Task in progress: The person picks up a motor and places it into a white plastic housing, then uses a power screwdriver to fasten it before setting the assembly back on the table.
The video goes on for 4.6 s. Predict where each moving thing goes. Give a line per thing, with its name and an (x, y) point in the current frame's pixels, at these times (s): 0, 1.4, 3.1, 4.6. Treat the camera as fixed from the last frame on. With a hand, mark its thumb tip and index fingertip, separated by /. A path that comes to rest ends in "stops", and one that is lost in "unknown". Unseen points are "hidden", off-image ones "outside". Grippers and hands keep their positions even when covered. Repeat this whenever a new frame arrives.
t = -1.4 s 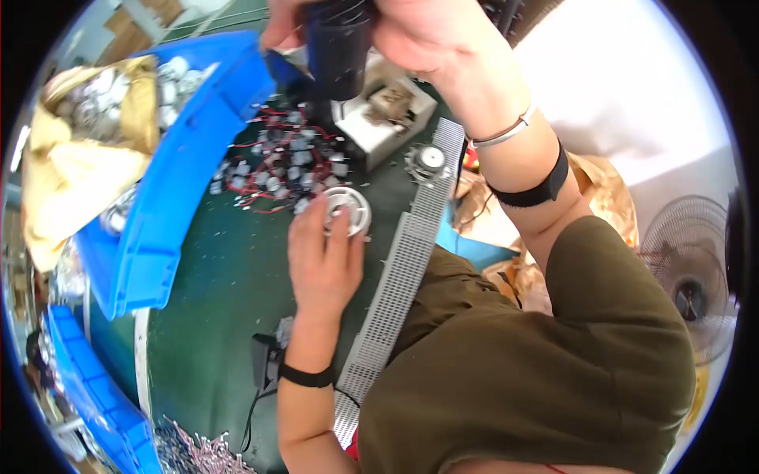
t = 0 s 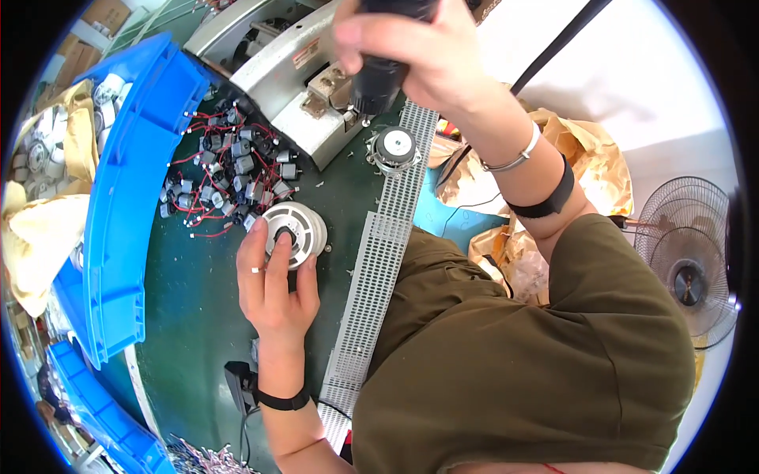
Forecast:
black power screwdriver: (389, 47) (293, 119) (253, 106) (39, 169)
small motor with red and black wires: (285, 235) (294, 227) (293, 226) (218, 222)
left hand: (303, 253)/(283, 233) (318, 246)/(294, 230) (316, 246)/(288, 234) (79, 313)/(71, 300)
right hand: (339, 25)/outside (169, 218)/(136, 110) (157, 231)/(105, 126) (232, 243)/(204, 222)

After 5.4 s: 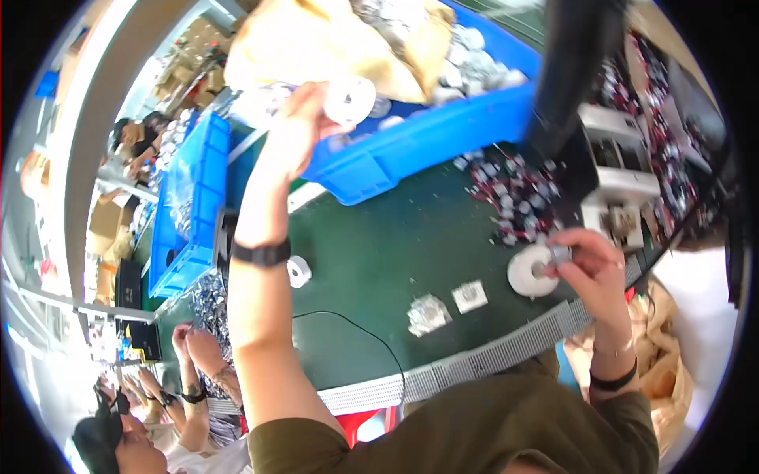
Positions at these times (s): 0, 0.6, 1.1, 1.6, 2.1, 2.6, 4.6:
black power screwdriver: (575, 59) (575, 59) (575, 59) (575, 59) (575, 59) (492, 55) (595, 235)
round white plastic housing: (350, 100) (547, 267) (555, 272) (546, 272) (540, 268) (550, 277) (542, 272)
small motor with red and black wires: (557, 256) (569, 255) (553, 243) (547, 259) hidden hidden (534, 261)
left hand: (320, 102)/(332, 95) (499, 219)/(519, 208) (525, 267)/(530, 229) (538, 284)/(536, 235) (535, 295)/(523, 244) (532, 291)/(543, 266) (527, 286)/(535, 263)
right hand: (557, 267)/(555, 240) (569, 270)/(573, 242) (552, 260)/(556, 236) (543, 273)/(549, 252) (538, 273)/(543, 259) (507, 5)/outside (616, 217)/(616, 153)

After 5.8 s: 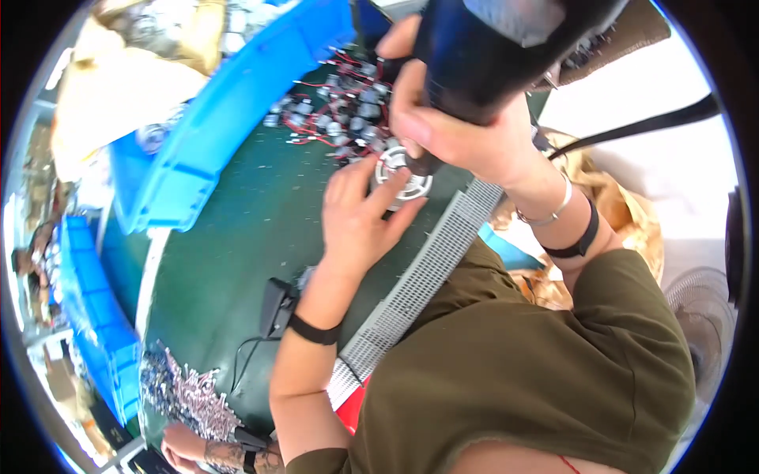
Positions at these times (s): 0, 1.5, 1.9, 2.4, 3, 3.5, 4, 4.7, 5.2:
black power screwdriver: (480, 65) (208, 12) (208, 12) (208, 12) (208, 12) (208, 12) (208, 12) (208, 12) (442, 20)
round white plastic housing: (403, 173) (166, 331) (166, 331) hidden hidden hidden hidden hidden hidden
round white plastic housing: hidden hidden hidden hidden (127, 116) (391, 174) (400, 175) stops
small motor with red and black wires: hidden (364, 145) (383, 140) (387, 135) (400, 131) (425, 127) (410, 152) (403, 171) (400, 168)
left hand: (412, 203)/(403, 176) (228, 135)/(235, 128) (168, 137)/(167, 126) (201, 95)/(191, 86) (124, 111)/(122, 119) (408, 194)/(384, 140) (417, 207)/(380, 141) (400, 216)/(351, 188) (404, 197)/(402, 166)
right hand: (406, 127)/(393, 33) (345, 159)/(327, 133) (382, 158)/(362, 125) (382, 153)/(370, 120) (405, 145)/(388, 115) (436, 143)/(424, 111) (427, 165)/(413, 135) (360, 54)/(363, 9) unknown

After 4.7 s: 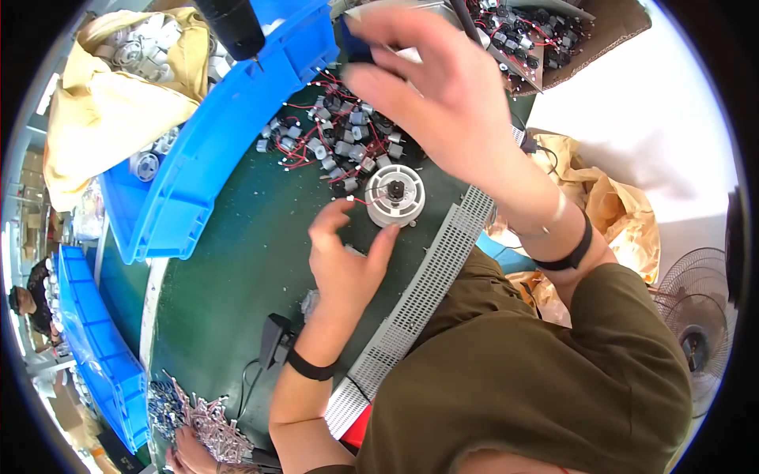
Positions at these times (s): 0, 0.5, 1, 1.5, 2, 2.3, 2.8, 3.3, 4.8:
black power screwdriver: (231, 21) (413, 45) (500, 62) (496, 69) (490, 72) (477, 71) (431, 104) (419, 111) (452, 44)
round white plastic housing: (395, 192) (395, 187) (377, 199) (377, 199) (377, 199) (376, 198) (385, 190) (388, 196) (182, 329)
small motor with red and black wires: (396, 188) (394, 186) (375, 198) (376, 198) (376, 198) (374, 197) (384, 188) (387, 193) hidden
left hand: (397, 232)/(348, 209) (399, 214)/(395, 183) (387, 222)/(382, 192) (389, 222)/(384, 191) (389, 222)/(383, 190) (387, 220)/(380, 190) (396, 214)/(386, 188) (403, 217)/(390, 191) (178, 314)/(161, 314)
right hand: (348, 82)/(348, 37) outside (500, 3)/(502, 9) (508, 7)/(510, 7) (508, 8)/(509, 15) (496, 13)/(497, 17) (487, 24)/(462, 14) (438, 48)/(435, 44) (451, 68)/(464, 34)

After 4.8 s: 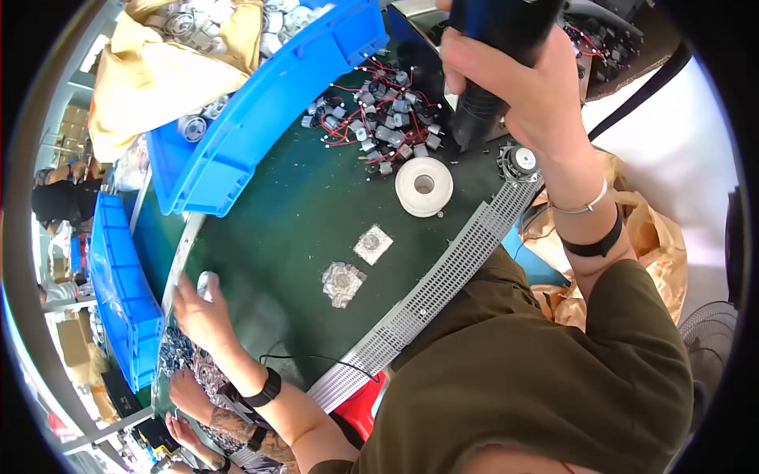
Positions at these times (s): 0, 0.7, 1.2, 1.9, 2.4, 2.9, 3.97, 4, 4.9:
black power screwdriver: (498, 47) (400, 24) (289, 15) stops
small motor with red and black wires: hidden hidden (348, 190) (436, 162) (422, 155) (409, 148) (468, 118) (466, 118) (423, 182)
left hand: (206, 271)/(190, 269) (292, 122)/(299, 136) (289, 171)/(303, 175) (271, 239)/(259, 219) (352, 144)/(341, 135) (196, 144)/(189, 136) (432, 219)/(419, 157) (439, 215)/(423, 155) (430, 208)/(411, 145)
right hand: (467, 76)/(484, 43) (408, 68)/(433, 10) (366, 191)/(346, 161) (441, 171)/(424, 152) (426, 171)/(413, 148) (421, 176)/(400, 140) (465, 134)/(464, 101) (464, 135)/(462, 101) (432, 193)/(415, 179)

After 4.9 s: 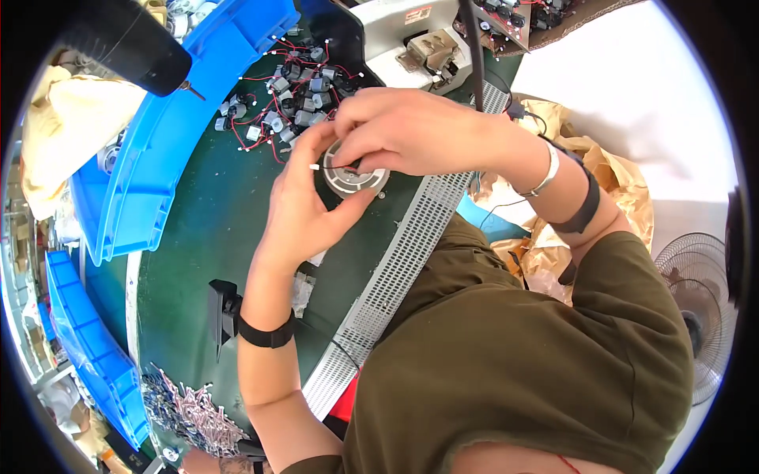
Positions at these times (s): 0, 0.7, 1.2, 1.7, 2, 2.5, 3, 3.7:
black power screwdriver: (125, 45) (145, 8) (493, 11) (487, 25) (493, 37) (401, 67) (381, 74) (384, 71)
small motor with red and black wires: (355, 162) (365, 164) (347, 169) (344, 174) (343, 174) (356, 166) stops
left hand: (369, 190)/(335, 124) (388, 191)/(374, 160) (361, 191)/(350, 167) (360, 196)/(349, 168) (360, 196)/(347, 171) (370, 188)/(357, 167) (370, 187)/(356, 168) (374, 193)/(352, 162)

